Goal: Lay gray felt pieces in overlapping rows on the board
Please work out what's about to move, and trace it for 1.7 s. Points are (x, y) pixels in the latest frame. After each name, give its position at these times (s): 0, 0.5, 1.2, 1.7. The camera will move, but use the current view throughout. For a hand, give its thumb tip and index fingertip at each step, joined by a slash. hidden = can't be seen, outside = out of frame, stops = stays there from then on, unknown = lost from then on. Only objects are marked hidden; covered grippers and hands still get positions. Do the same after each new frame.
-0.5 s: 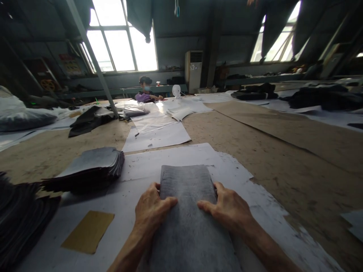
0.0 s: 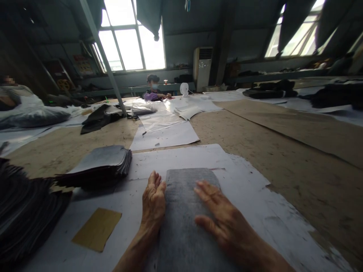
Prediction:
left hand: (162, 181)/(154, 171) (164, 179)/(161, 173) (161, 184)/(162, 178) (173, 201)/(175, 184)
right hand: (198, 212)/(196, 187) (209, 193)/(205, 176) (204, 201)/(203, 184) (201, 209)/(200, 182)

